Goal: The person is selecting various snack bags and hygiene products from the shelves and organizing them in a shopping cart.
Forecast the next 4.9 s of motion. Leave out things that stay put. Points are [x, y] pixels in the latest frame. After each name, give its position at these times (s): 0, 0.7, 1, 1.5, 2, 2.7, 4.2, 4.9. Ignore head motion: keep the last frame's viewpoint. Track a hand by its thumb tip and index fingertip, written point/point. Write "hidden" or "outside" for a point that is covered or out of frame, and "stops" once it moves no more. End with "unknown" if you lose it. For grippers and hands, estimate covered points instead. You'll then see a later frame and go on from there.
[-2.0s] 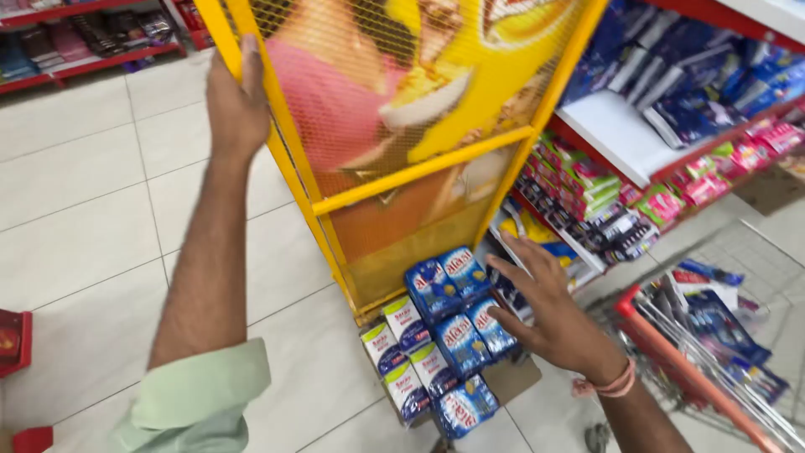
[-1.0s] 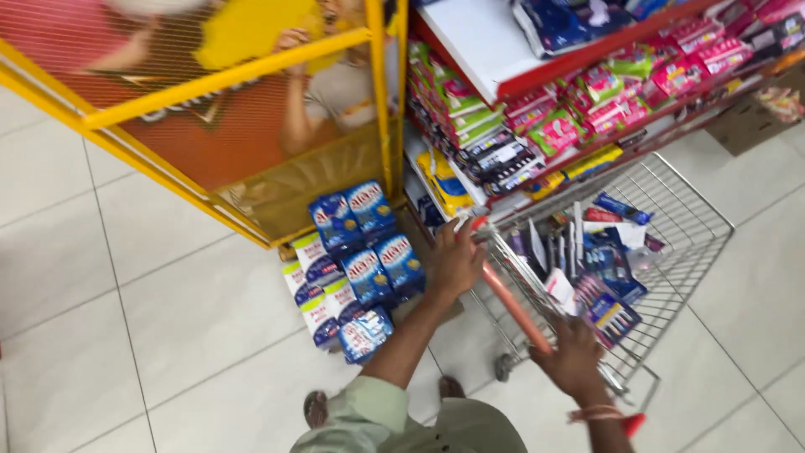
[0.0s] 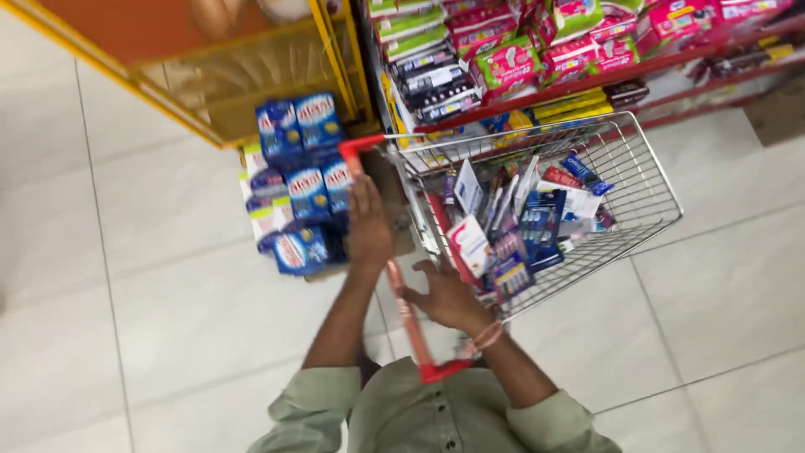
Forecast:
metal shopping cart with red handle: [516, 226] [555, 219] [558, 233] [543, 233] [542, 229] [531, 228] stops
pink and purple Oral-B toothbrush pack: [508, 264] [508, 264] [508, 264] [510, 279] [519, 269] [585, 245] [600, 248] [606, 245]
blue Oral-B toothbrush multipack: [542, 220] [542, 220] [542, 220] [542, 220] [542, 220] [542, 220] [586, 276] [602, 281]
blue Oral-B CrissCross toothbrush pack: [543, 257] [543, 257] [543, 257] [543, 257] [543, 257] [543, 257] [543, 257] [529, 280]
left hand: [384, 212]/[363, 179] [403, 271]/[377, 250] [408, 284]/[382, 270] [532, 292]/[495, 297] [545, 285]/[496, 296] [592, 273]/[550, 261] [603, 286]/[580, 265] [544, 293]/[534, 255]
right hand: [401, 293]/[418, 265] [579, 267]/[585, 271] [583, 286]/[586, 289] [600, 315]/[587, 307] [609, 315]/[589, 302] [590, 257]/[579, 252] [618, 249]/[607, 239] [619, 245]/[605, 241]

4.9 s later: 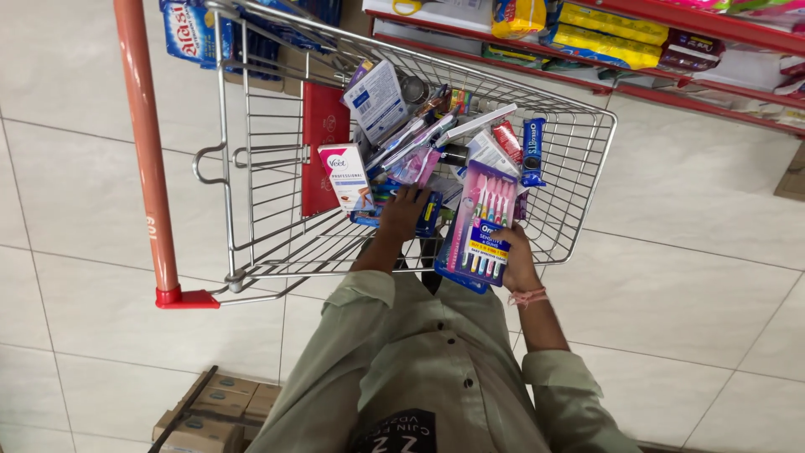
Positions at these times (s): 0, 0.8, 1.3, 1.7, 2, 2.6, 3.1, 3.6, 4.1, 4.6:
pink and purple Oral-B toothbrush pack: [484, 224] [477, 224] hidden hidden hidden [431, 208] [461, 203] [481, 220] [491, 225] hidden
blue Oral-B toothbrush multipack: [449, 258] [473, 278] hidden hidden hidden [404, 227] [409, 216] [449, 228] [466, 249] hidden
blue Oral-B CrissCross toothbrush pack: [400, 210] [434, 211] [453, 223] [428, 218] [436, 218] [484, 197] [501, 202] [500, 214] [521, 211] [467, 226]
left hand: [412, 229]/[428, 187] [450, 261]/[470, 217] [444, 278]/[446, 219] [421, 228]/[424, 207] [425, 225]/[417, 201] [418, 219]/[413, 201] [397, 200]/[401, 193] [457, 242]/[444, 225] [450, 262]/[468, 234] [460, 258]/[445, 215]
right hand: [494, 233]/[491, 218] [482, 227]/[478, 209] [477, 234]/[473, 186] [484, 207]/[452, 190] [452, 233]/[459, 200] [495, 209]/[488, 193] [498, 217]/[496, 192] [505, 223]/[482, 215] [528, 234]/[509, 201] [472, 249]/[475, 212]

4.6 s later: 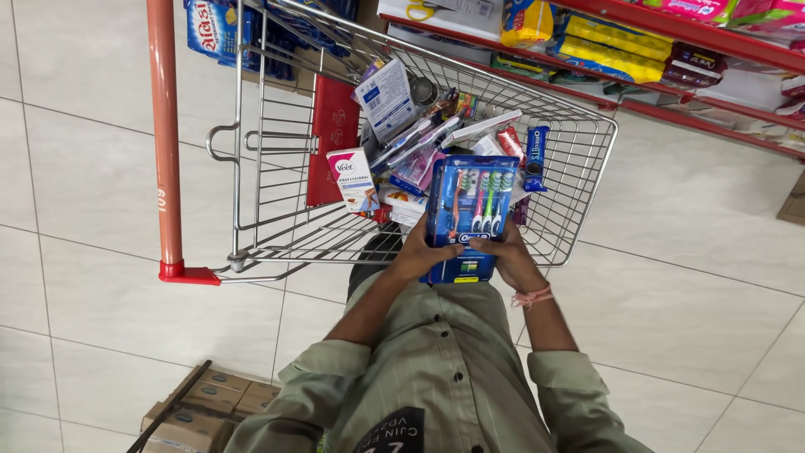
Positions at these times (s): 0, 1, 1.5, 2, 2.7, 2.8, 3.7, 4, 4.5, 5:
blue Oral-B CrissCross toothbrush pack: [470, 219] [503, 209] [480, 204] [492, 218] [504, 210] [498, 205] [542, 140] [543, 137] [545, 131] [538, 132]
pink and blue toothbrush pack: [425, 141] [436, 135] [445, 159] [465, 190] hidden hidden hidden hidden hidden hidden
left hand: [462, 251]/[450, 209] [409, 170]/[409, 156] [428, 215]/[430, 204] [448, 238]/[456, 219] [486, 250]/[468, 215] [480, 242]/[463, 206] [521, 183]/[489, 155] [515, 185]/[490, 155] [435, 151]/[426, 133] [414, 147]/[410, 136]
right hand: [474, 243]/[479, 208] [499, 233]/[499, 217] [481, 223]/[478, 206] [493, 239]/[502, 206] [503, 235]/[507, 205] [496, 227]/[504, 201] [519, 177]/[545, 154] [517, 178]/[544, 156] [529, 188]/[551, 164] [490, 197]/[498, 179]

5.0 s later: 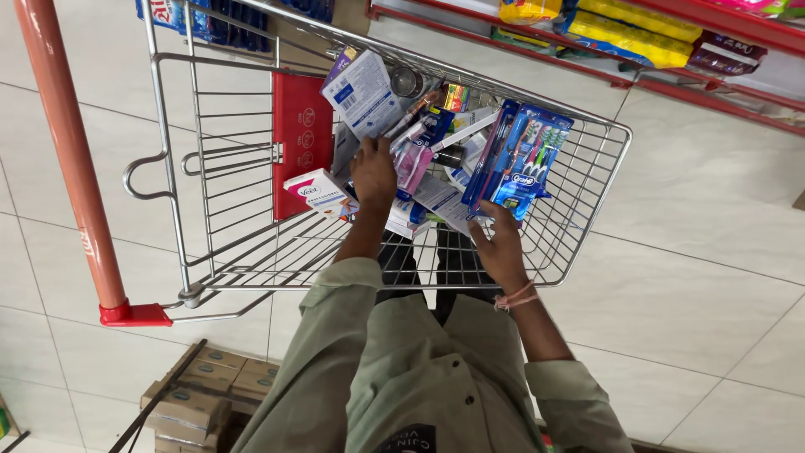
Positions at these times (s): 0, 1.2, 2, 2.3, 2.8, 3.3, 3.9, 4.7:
pale pink Oral-B sensitive toothbrush pack: [400, 132] [462, 217] [455, 221] [462, 225] [473, 229] [491, 228] [475, 253] [482, 230]
small pink Oral-B toothbrush pack: [418, 157] [418, 157] [418, 157] [418, 157] [415, 146] [395, 196] [438, 279] [456, 188]
left hand: [390, 157]/[385, 145] [390, 155]/[384, 128] [420, 231]/[431, 218] [421, 229]/[433, 221] [419, 185]/[392, 156] [385, 227]/[372, 181] [403, 280]/[445, 232] [482, 254]/[462, 207]
right hand: [471, 224]/[481, 203] [463, 228]/[462, 214] [466, 224]/[459, 205] [476, 229]/[472, 211] [488, 229]/[480, 210] [497, 218]/[491, 199] [477, 242]/[452, 234] [487, 231]/[502, 206]

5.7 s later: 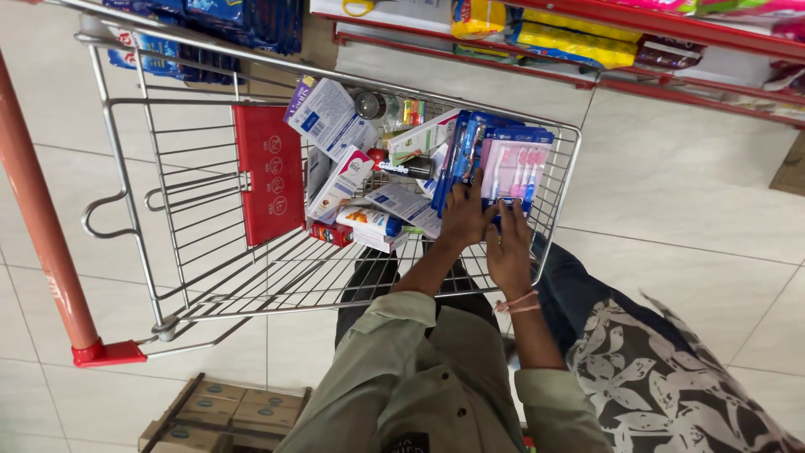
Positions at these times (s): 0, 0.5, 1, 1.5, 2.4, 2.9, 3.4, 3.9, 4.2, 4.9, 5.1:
blue Oral-B CrissCross toothbrush pack: [468, 154] [468, 154] [468, 154] [468, 154] [468, 154] [468, 154] [468, 154] [468, 154] [468, 154] [429, 152] [433, 160]
pink Oral-B pack of multicolored toothbrushes: [409, 208] [409, 208] [395, 212] [392, 228] [381, 189] [393, 191] [412, 183] [464, 169] [472, 176] [503, 175] [501, 176]
left hand: [500, 210]/[478, 169] [388, 205]/[380, 188] [383, 211]/[381, 194] [393, 228]/[400, 188] [387, 183]/[399, 182] [391, 185]/[405, 183] [418, 216]/[412, 192] [459, 200]/[446, 170] [462, 207]/[449, 182] [439, 197]/[426, 173] [421, 190]/[404, 169]
right hand: [491, 228]/[501, 202] [477, 236]/[492, 213] [447, 240]/[443, 226] [435, 239]/[432, 230] [408, 229]/[417, 207] [413, 237]/[415, 218] [434, 239]/[463, 212] [497, 221]/[507, 196] [501, 220]/[509, 199] [478, 216]/[494, 192] [470, 219]/[487, 192]

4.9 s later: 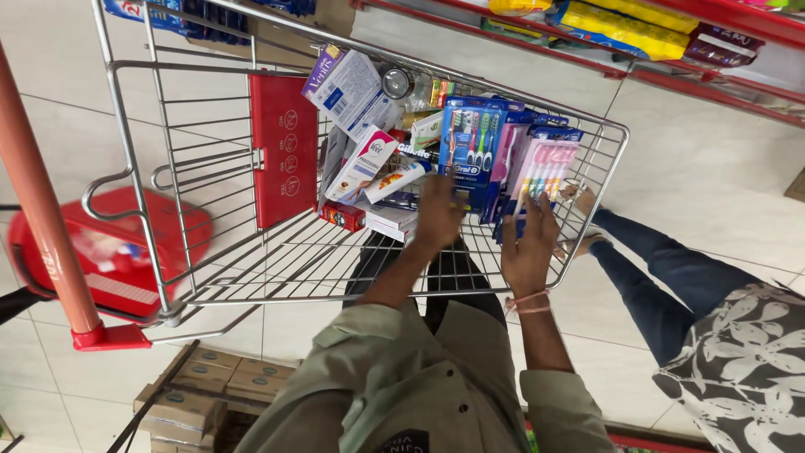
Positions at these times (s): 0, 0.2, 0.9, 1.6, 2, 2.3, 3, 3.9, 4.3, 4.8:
blue Oral-B CrissCross toothbrush pack: [470, 151] [468, 157] [460, 154] [545, 189] [569, 190] [570, 190] [564, 191] [551, 193] stops
slim dark blister pack: [415, 204] [415, 204] [415, 204] [415, 204] [415, 204] [415, 204] [415, 204] [429, 205] [425, 201] [401, 220]
left hand: [464, 193]/[453, 166] [443, 183]/[426, 158] [461, 189]/[441, 169] [529, 226]/[515, 184] [534, 230]/[510, 177] [533, 231]/[506, 174] [527, 231]/[504, 175] [429, 223]/[429, 200] [422, 207]/[422, 205] [396, 217]/[397, 215]
right hand: [508, 219]/[527, 194] [499, 222]/[520, 195] [502, 221]/[510, 183] [549, 238]/[570, 216] [539, 237]/[552, 216] [531, 238]/[549, 217] [530, 245]/[544, 221] [432, 247]/[433, 231] [450, 266]/[447, 259] [457, 246]/[461, 227]

